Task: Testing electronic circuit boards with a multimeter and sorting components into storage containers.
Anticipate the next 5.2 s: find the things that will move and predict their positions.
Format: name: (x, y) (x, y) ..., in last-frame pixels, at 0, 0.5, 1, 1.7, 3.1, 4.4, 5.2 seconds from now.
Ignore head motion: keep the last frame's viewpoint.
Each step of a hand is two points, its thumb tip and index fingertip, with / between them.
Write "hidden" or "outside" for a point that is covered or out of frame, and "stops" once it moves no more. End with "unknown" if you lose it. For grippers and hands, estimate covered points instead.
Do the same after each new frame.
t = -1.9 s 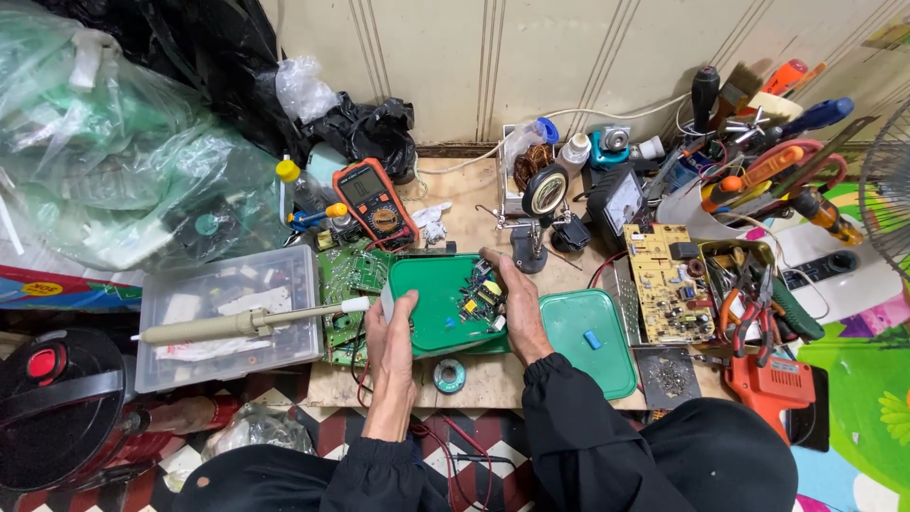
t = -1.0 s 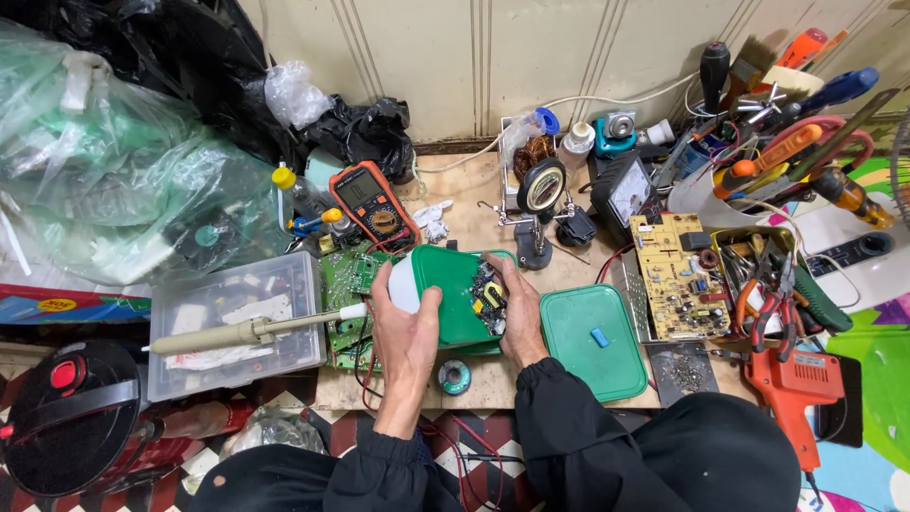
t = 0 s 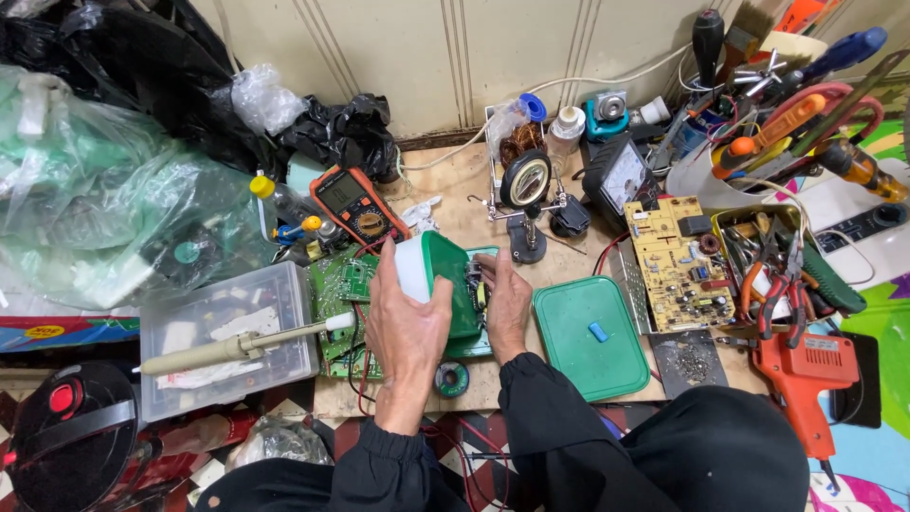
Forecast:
green plastic lid: (449, 284) (455, 279) (453, 286) (446, 292) (336, 320) (353, 338) (352, 366)
translucent white component container: (429, 282) (434, 275) (430, 279) (420, 289) (347, 334) (363, 350) (364, 378)
left hand: (438, 283)/(386, 241) (447, 277)/(393, 229) (445, 286)/(393, 227) (433, 293)/(380, 245) (284, 361)/(266, 341) (302, 385)/(296, 366) (292, 429)/(288, 397)
right hand: (507, 252)/(480, 255) (507, 257)/(478, 259) (535, 242)/(494, 238) (590, 276)/(546, 264) (499, 370)/(492, 357) (571, 419)/(563, 410) (559, 439)/(549, 428)

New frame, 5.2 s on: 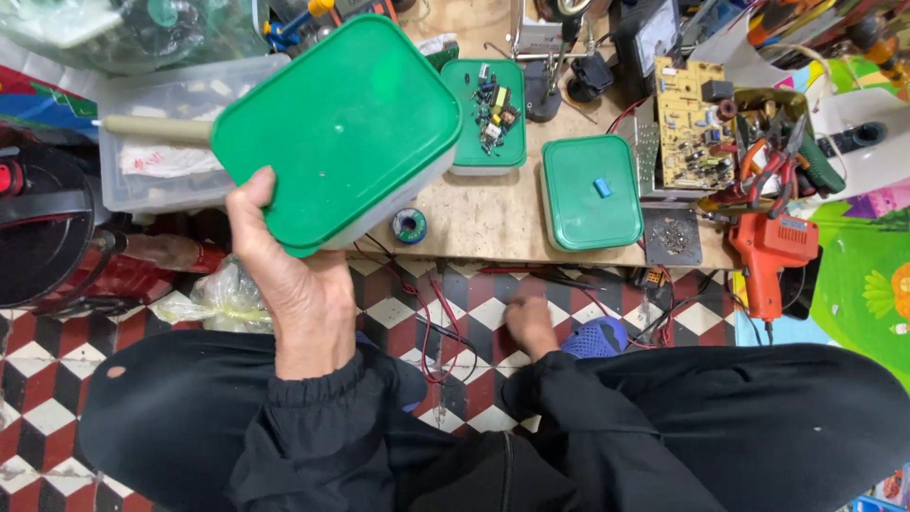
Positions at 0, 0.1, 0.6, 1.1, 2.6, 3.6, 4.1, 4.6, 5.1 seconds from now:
green plastic lid: (337, 132) (326, 140) (346, 152) (452, 179) (464, 224) (471, 218) (471, 223) (468, 234) (476, 234)
translucent white component container: (348, 151) (337, 158) (357, 169) (456, 192) (464, 229) (471, 220) (470, 222) (462, 220) (457, 213)
left hand: (264, 170)/(258, 158) (254, 176)/(249, 164) (283, 185)/(285, 178) (395, 179)/(374, 161) (412, 221)/(409, 232) (418, 175)/(439, 165) (423, 189)/(449, 185) (467, 187)/(466, 185) (463, 190)/(464, 189)
right hand: (515, 310)/(507, 301) (532, 297)/(526, 286) (585, 304)/(581, 290) (738, 259)/(714, 257) (509, 219)/(528, 211) (523, 166)/(528, 179) (529, 166)/(528, 197) (506, 154)/(517, 189) (516, 140)/(519, 181)

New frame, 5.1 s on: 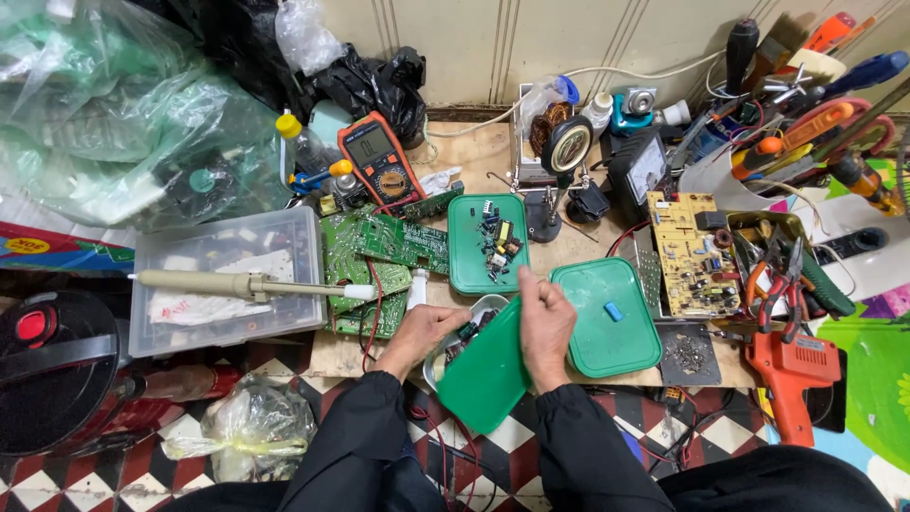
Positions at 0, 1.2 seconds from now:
green plastic lid: (486, 370) (625, 293)
translucent white component container: (464, 341) (480, 353)
left hand: (468, 321)/(469, 316) (436, 340)/(432, 334)
right hand: (516, 277)/(523, 313) (750, 304)/(718, 313)

